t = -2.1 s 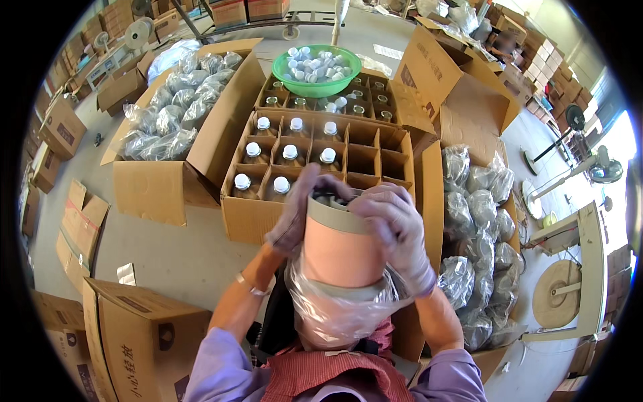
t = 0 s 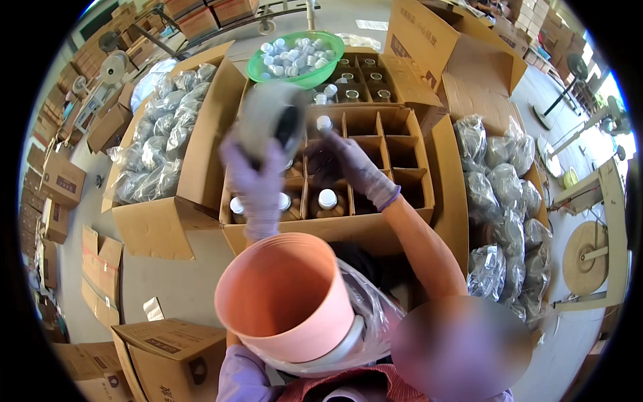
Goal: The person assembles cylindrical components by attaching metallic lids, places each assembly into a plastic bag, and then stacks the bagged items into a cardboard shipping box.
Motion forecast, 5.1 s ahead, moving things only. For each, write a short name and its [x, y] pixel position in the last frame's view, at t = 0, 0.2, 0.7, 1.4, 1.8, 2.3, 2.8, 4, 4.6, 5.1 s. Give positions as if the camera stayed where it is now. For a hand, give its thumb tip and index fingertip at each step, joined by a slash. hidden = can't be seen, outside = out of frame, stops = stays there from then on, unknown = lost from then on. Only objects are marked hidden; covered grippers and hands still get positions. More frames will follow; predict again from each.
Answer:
pink thermos shell: [291, 301] [291, 301] [291, 301] [291, 301] [291, 301] [291, 301] [291, 301] [344, 325] [350, 318] [337, 343]
grey round thermos base cap: [271, 123] [281, 150] [236, 152] [243, 240] [232, 178] [290, 159] [320, 111] [362, 239] [368, 236] [343, 247]
silver glass thermos liner: [328, 204] [328, 199] [300, 157] [328, 221] [325, 244] [339, 256] [339, 256] hidden hidden hidden
clear plastic bag: [367, 327] [367, 327] [367, 327] [367, 327] [367, 327] [367, 327] [367, 327] [367, 327] [367, 327] [352, 340]
left hand: [280, 147]/[253, 131] [246, 162]/[251, 146] [279, 154]/[313, 134] [282, 232]/[303, 202] [233, 203]/[230, 186] [270, 157]/[261, 141] [361, 157]/[294, 113] [337, 245]/[347, 230] [352, 239]/[344, 235] [330, 200]/[355, 196]
right hand: [320, 140]/[309, 152] [328, 209]/[320, 191] [329, 192]/[301, 165] [366, 233]/[343, 166] [332, 253]/[343, 224] [329, 205]/[303, 179] [320, 120]/[316, 90] [412, 217]/[360, 206] [381, 187]/[370, 218] [370, 305]/[349, 267]

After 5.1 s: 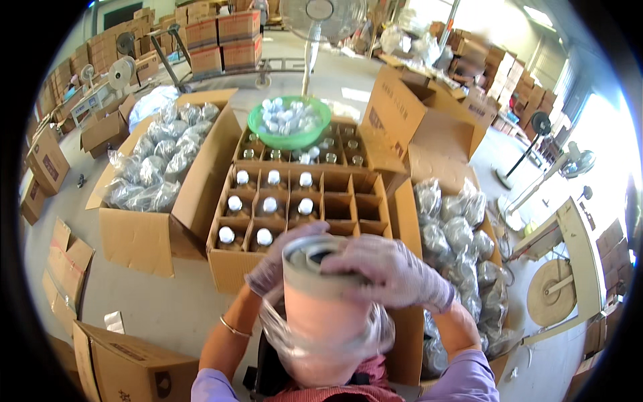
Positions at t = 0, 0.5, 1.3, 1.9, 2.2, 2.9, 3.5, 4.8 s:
pink thermos shell: [323, 317] [341, 333] [349, 328] [341, 321] [314, 337] [280, 325] [451, 286] [436, 277]
grey round thermos base cap: [321, 261] [361, 275] [366, 267] [350, 255] [320, 259] [192, 249] [388, 233] hidden
clear plastic bag: [327, 347] [320, 366] [329, 369] [328, 361] [308, 359] [274, 322] [452, 287] [436, 276]
left hand: [311, 231]/[329, 231] [312, 335]/[318, 314] [337, 350]/[323, 322] [312, 333]/[307, 315] [276, 296]/[272, 282] [182, 257]/[194, 257] [385, 219]/[386, 224] [422, 308]/[429, 282]
right hand: [345, 296]/[329, 266] [367, 305]/[354, 268] [365, 276]/[373, 260] [351, 259]/[362, 252] [360, 325]/[349, 247] [356, 316]/[348, 292] [443, 334]/[442, 326] [468, 307]/[460, 304]

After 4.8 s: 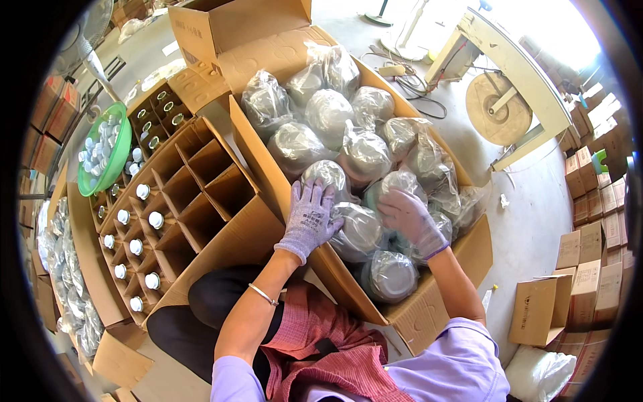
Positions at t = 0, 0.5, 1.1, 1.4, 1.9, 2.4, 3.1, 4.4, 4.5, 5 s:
pink thermos shell: [366, 158] [365, 157] [373, 77] [255, 171] [213, 341] [246, 293] [212, 334] [330, 363] [327, 362] [307, 356]
grey round thermos base cap: hidden hidden hidden [129, 194] [183, 262] [177, 265] [164, 290] [355, 401] outside [317, 380]
clear plastic bag: [366, 158] [365, 157] [373, 78] [251, 176] [188, 333] [261, 322] [224, 375] [276, 349] [276, 340] [260, 358]
left hand: [340, 219]/[329, 186] [341, 223]/[333, 192] [283, 177]/[281, 160] [110, 215]/[122, 189] [148, 323]/[127, 282] [143, 340]/[153, 320] [137, 328]/[130, 290] [241, 310]/[237, 296] [205, 327]/[187, 299] [261, 381]/[250, 331]
right hand: [392, 192]/[382, 191] [390, 175]/[392, 175] [425, 93]/[413, 83] [268, 250]/[262, 233] [214, 317]/[172, 222] [323, 331]/[305, 323] [169, 283]/[178, 284] [350, 385]/[364, 357] [346, 387]/[357, 357] [267, 347]/[318, 331]

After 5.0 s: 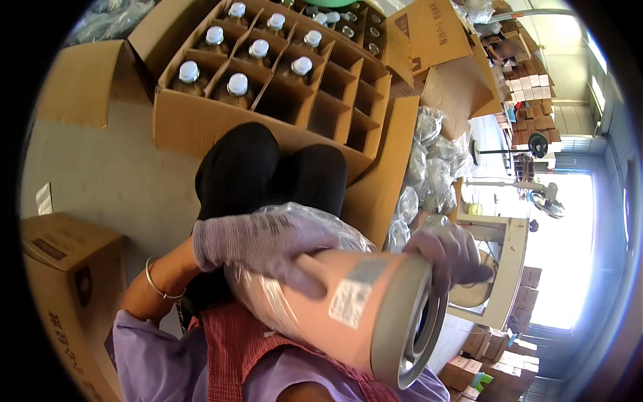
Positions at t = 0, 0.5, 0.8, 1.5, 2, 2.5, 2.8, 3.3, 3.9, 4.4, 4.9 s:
pink thermos shell: [332, 299] [309, 197] [303, 204] stops
grey round thermos base cap: [410, 322] [346, 125] [315, 134] [315, 134] [340, 62] [235, 33] [254, 4] [190, 83] [193, 67] [250, 39] [316, 26]
silver glass thermos liner: [299, 70] [299, 70] [299, 70] [299, 70] [300, 68] [300, 66] [391, 22] [362, 80] [335, 125] [321, 149] [330, 144]
clear plastic bag: [286, 266] [319, 255] stops
left hand: [322, 295]/[345, 243] [319, 51]/[357, 86] [274, 42]/[302, 41] [301, 125]/[332, 59] [339, 48]/[318, 14] [260, 44]/[283, 44] [307, 56]/[312, 47] [246, 122]/[245, 77] [172, 90]/[210, 70] [216, 36]/[217, 28] [305, 9]/[290, 3]
right hand: [491, 274]/[458, 287] [425, 150]/[397, 123] [417, 147]/[407, 117] [406, 123]/[378, 102] [390, 59]/[350, 49] [290, 71]/[296, 57] [361, 74]/[362, 44] [360, 146]/[404, 55] [337, 163]/[327, 99] [323, 170]/[320, 129] [323, 113]/[343, 68]

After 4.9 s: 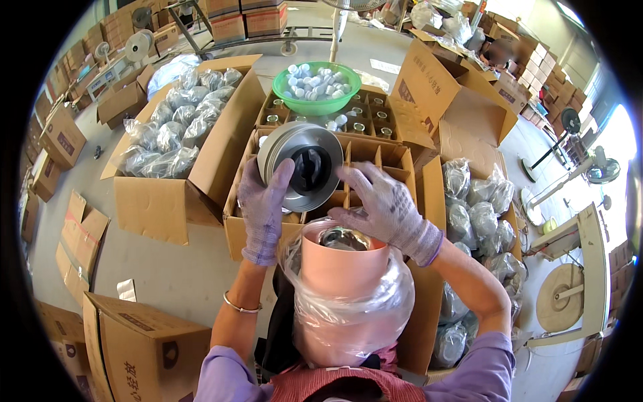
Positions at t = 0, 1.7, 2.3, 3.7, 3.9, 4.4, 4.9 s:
pink thermos shell: [345, 291] [340, 291] [342, 292] [351, 284] [352, 299] [357, 322] [345, 286]
grey round thermos base cap: [300, 166] [349, 231] [337, 231] [357, 226] [371, 253] [383, 287] [367, 230]
clear plastic bag: [349, 314] [349, 314] [349, 314] [347, 319] [340, 334] [347, 345] [341, 323]
left hand: [286, 160]/[281, 153] [324, 215]/[339, 222] [313, 185]/[340, 201] [357, 222]/[372, 218] [377, 254]/[391, 252] [403, 271]/[378, 263] [361, 230]/[363, 224]
right hand: [332, 220]/[334, 183] [394, 211]/[358, 216] [357, 225]/[358, 229] [389, 192]/[362, 197] [397, 206]/[368, 210] [402, 208]/[369, 215] [381, 194]/[347, 204]

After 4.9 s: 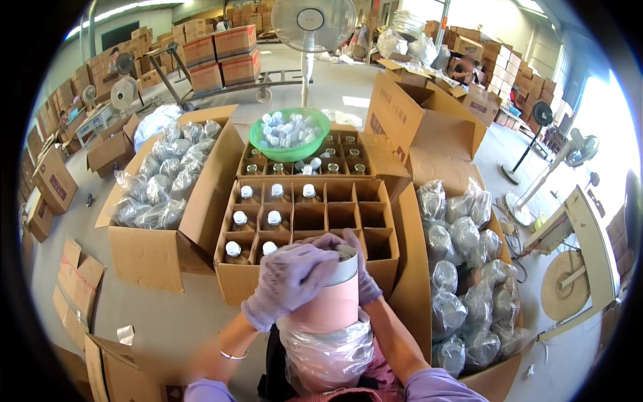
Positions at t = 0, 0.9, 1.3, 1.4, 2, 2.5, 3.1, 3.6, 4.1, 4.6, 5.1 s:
pink thermos shell: [327, 317] [328, 318] [318, 315] [324, 317] [322, 318] [319, 321] [341, 343] [280, 356] [439, 288] [483, 291] [465, 277]
grey round thermos base cap: [334, 263] [337, 264] [319, 268] [333, 266] [326, 266] [326, 267] [352, 284] [205, 286] [357, 197] hidden hidden
clear plastic bag: [327, 352] [327, 352] [327, 352] [327, 352] [327, 352] [327, 352] [328, 312] [271, 351] [438, 288] [482, 291] [464, 277]
left hand: [328, 264]/[330, 259] [307, 264]/[311, 256] [284, 268]/[299, 269] [306, 267]/[313, 265] [285, 250]/[305, 263] [289, 260]/[313, 268] [331, 332]/[323, 275] [213, 302]/[228, 295] [366, 187]/[371, 193] [440, 285]/[441, 267] [436, 307]/[439, 279]
right hand: [347, 229]/[317, 243] [370, 219]/[335, 241] [361, 240]/[335, 257] [367, 222]/[335, 253] [366, 223]/[338, 252] [372, 243]/[340, 249] [320, 245]/[327, 232] [345, 349]/[332, 330] [452, 320]/[447, 310] [471, 318]/[473, 312] [444, 303]/[449, 293]

